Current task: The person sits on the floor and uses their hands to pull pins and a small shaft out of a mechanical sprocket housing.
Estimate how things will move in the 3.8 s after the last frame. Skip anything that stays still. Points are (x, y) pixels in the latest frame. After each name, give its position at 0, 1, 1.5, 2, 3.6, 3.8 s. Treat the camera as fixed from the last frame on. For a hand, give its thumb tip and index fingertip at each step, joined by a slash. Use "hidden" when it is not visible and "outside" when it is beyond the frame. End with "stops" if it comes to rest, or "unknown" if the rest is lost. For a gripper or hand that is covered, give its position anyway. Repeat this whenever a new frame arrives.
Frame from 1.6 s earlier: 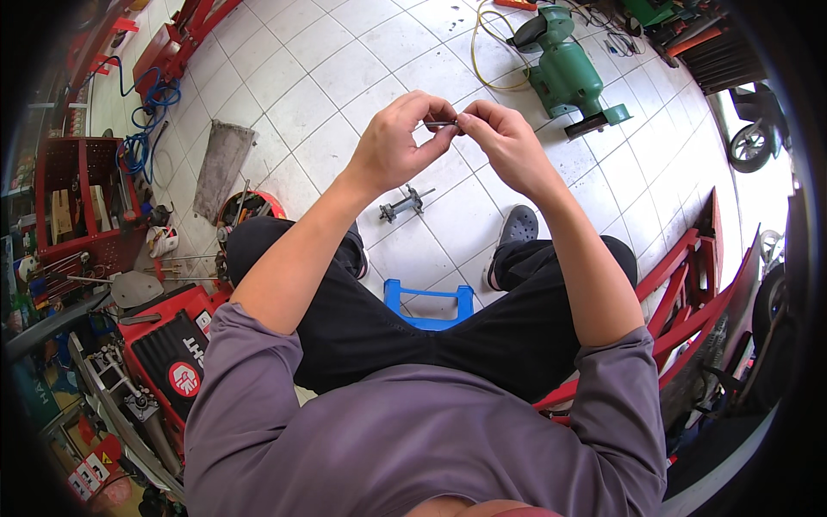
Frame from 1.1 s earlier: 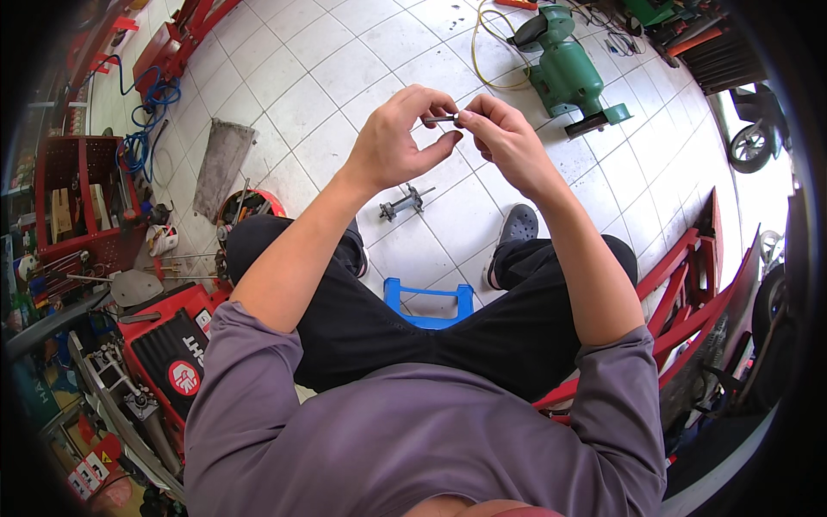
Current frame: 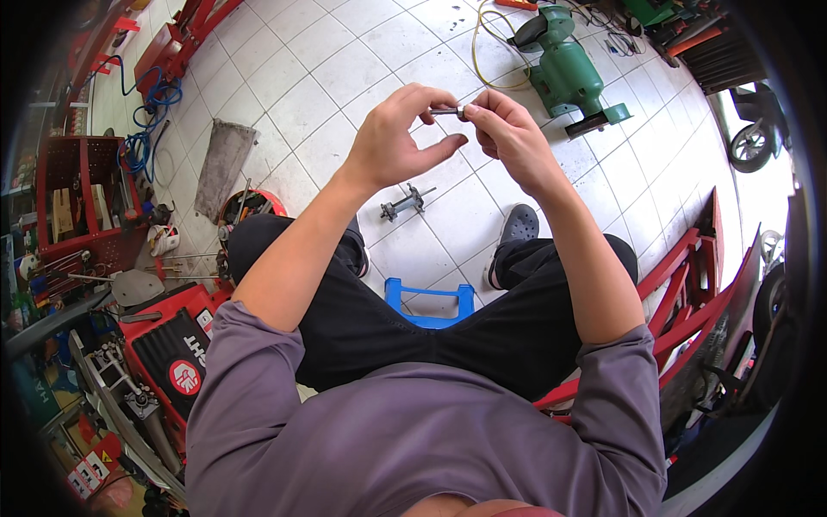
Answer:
small metal bolt with nut: (448, 111) (453, 106) (456, 105) (460, 105) (468, 98) (468, 100)
right hand: (469, 106)/(464, 122) (472, 102)/(467, 118) (476, 101)/(467, 116) (477, 99)/(469, 113) (487, 93)/(478, 106) (484, 94)/(476, 108)

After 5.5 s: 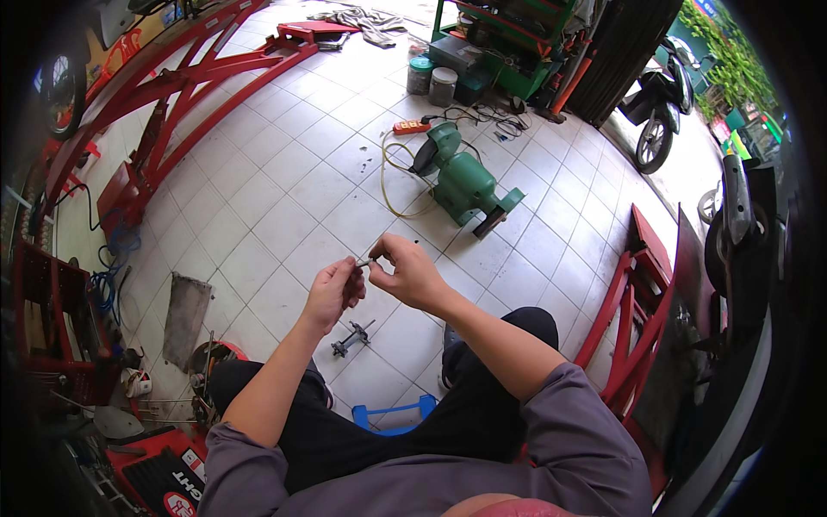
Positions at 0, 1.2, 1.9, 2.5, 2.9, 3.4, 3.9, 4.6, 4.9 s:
small metal bolt with nut: (364, 264) (350, 306) hidden hidden (344, 303) stops
left hand: (349, 259)/(356, 274) (357, 275)/(376, 275) (334, 268)/(336, 275) (339, 311)/(340, 307) (344, 308)/(343, 303) (342, 309)/(341, 304) (354, 336)/(346, 329) (348, 326)/(343, 318) (352, 331)/(352, 327)
right hand: (371, 268)/(377, 258) (358, 303)/(353, 295) (384, 253)/(389, 239) (394, 260)/(392, 248) (390, 263)/(387, 251) (390, 262)/(386, 252) (388, 256)/(388, 248) stops

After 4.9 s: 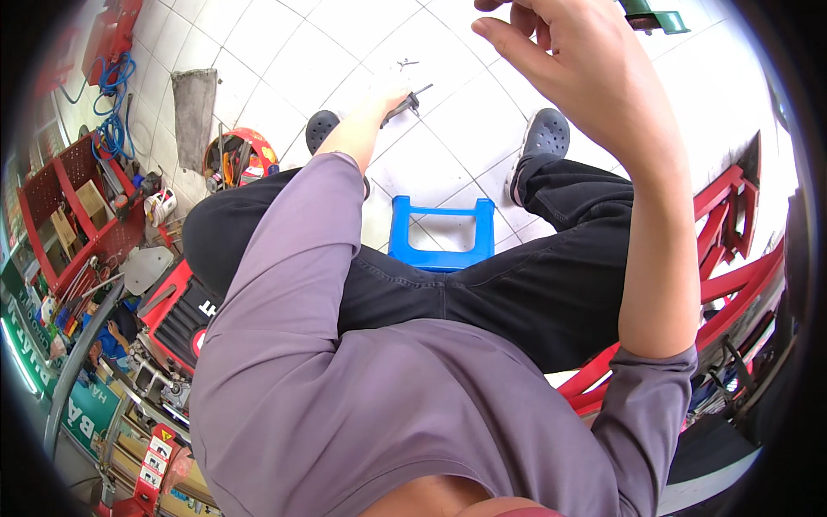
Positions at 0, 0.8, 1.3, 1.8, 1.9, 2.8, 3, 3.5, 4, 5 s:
black sprocket housing with threaded shaft: (404, 103) (455, 94) (490, 156) (435, 162) (425, 158) (442, 139) (446, 109) (402, 189) (369, 260) (374, 283)
left hand: (405, 99)/(406, 94) (412, 85)/(411, 79) (411, 65)/(390, 46) (438, 103)/(428, 32) (449, 109)/(446, 42) (423, 82)/(425, 63) (421, 99)/(417, 22) (480, 119)/(461, 29) (443, 153)/(461, 74) (428, 182)/(451, 123)
right hand: (498, 23)/(504, 10) (528, 10)/(549, 17) outside/(547, 52) outside/(526, 42) outside/(517, 40) (465, 12)/(495, 57) outside/(501, 47) (528, 53)/(513, 24) (474, 140)/(482, 99) (475, 169)/(481, 131)

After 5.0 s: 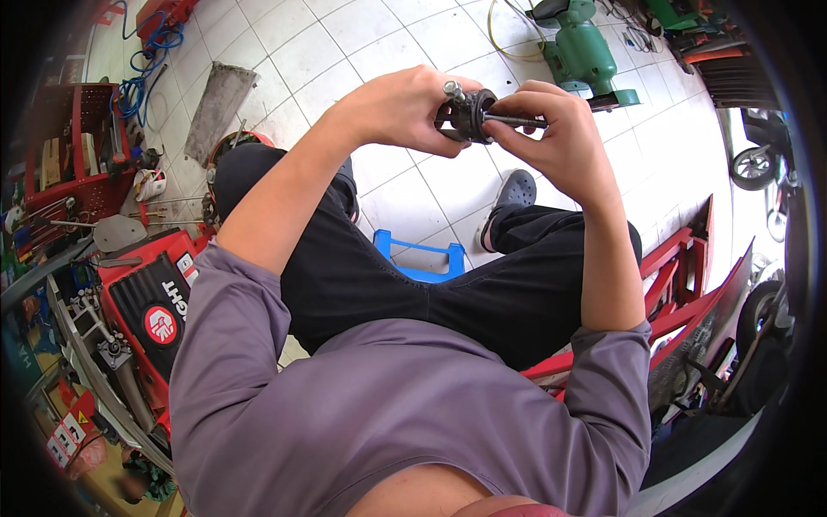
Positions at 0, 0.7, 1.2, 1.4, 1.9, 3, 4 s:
left hand: (456, 147)/(477, 114) (448, 145)/(471, 112) (453, 139)/(478, 103) (452, 138)/(476, 103) (445, 138)/(467, 103) (446, 136)/(471, 99) (445, 129)/(467, 95)
right hand: (494, 127)/(499, 111) (514, 120)/(503, 105) stops

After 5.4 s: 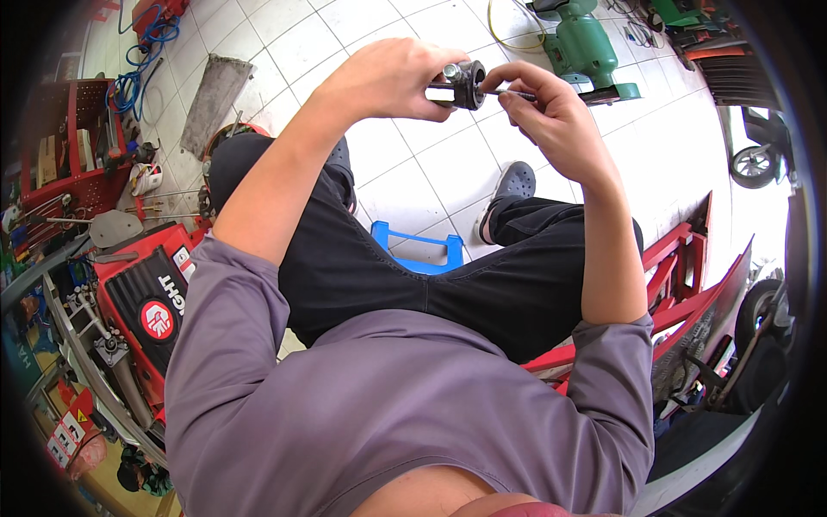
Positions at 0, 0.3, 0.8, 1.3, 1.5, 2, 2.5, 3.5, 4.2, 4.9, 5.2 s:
left hand: (437, 109)/(462, 71) (438, 108)/(462, 70) (438, 105)/(464, 65) (438, 105)/(464, 65) (438, 106)/(464, 64) (431, 102)/(457, 62) (428, 100)/(453, 60) stops
right hand: (501, 98)/(486, 86) (500, 98)/(486, 83) (504, 98)/(491, 86) (504, 96)/(488, 82) (506, 98)/(489, 84) (518, 88)/(497, 76) stops

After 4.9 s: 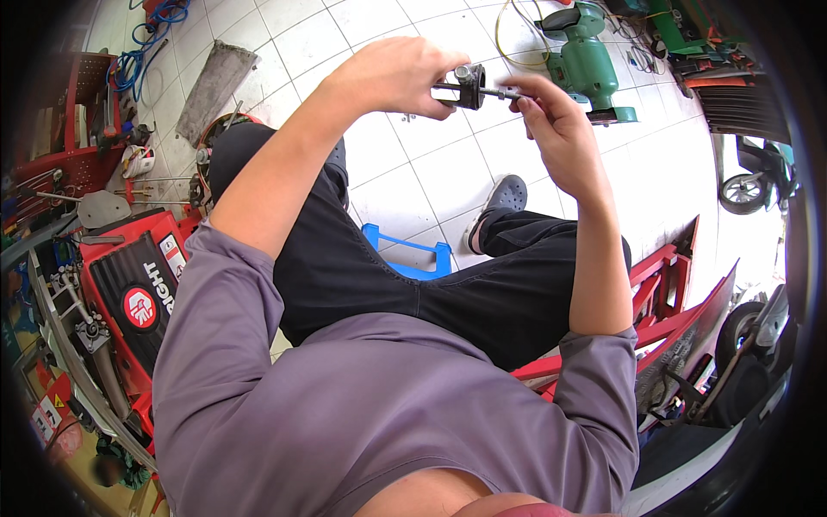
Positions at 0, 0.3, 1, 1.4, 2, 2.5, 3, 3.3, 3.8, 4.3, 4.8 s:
right hand: (525, 108)/(506, 104) (527, 108)/(506, 99) (523, 99)/(513, 80) (529, 102)/(515, 79) (531, 108)/(511, 104) (531, 112)/(508, 107) (530, 110)/(507, 105) (529, 104)/(507, 102) stops

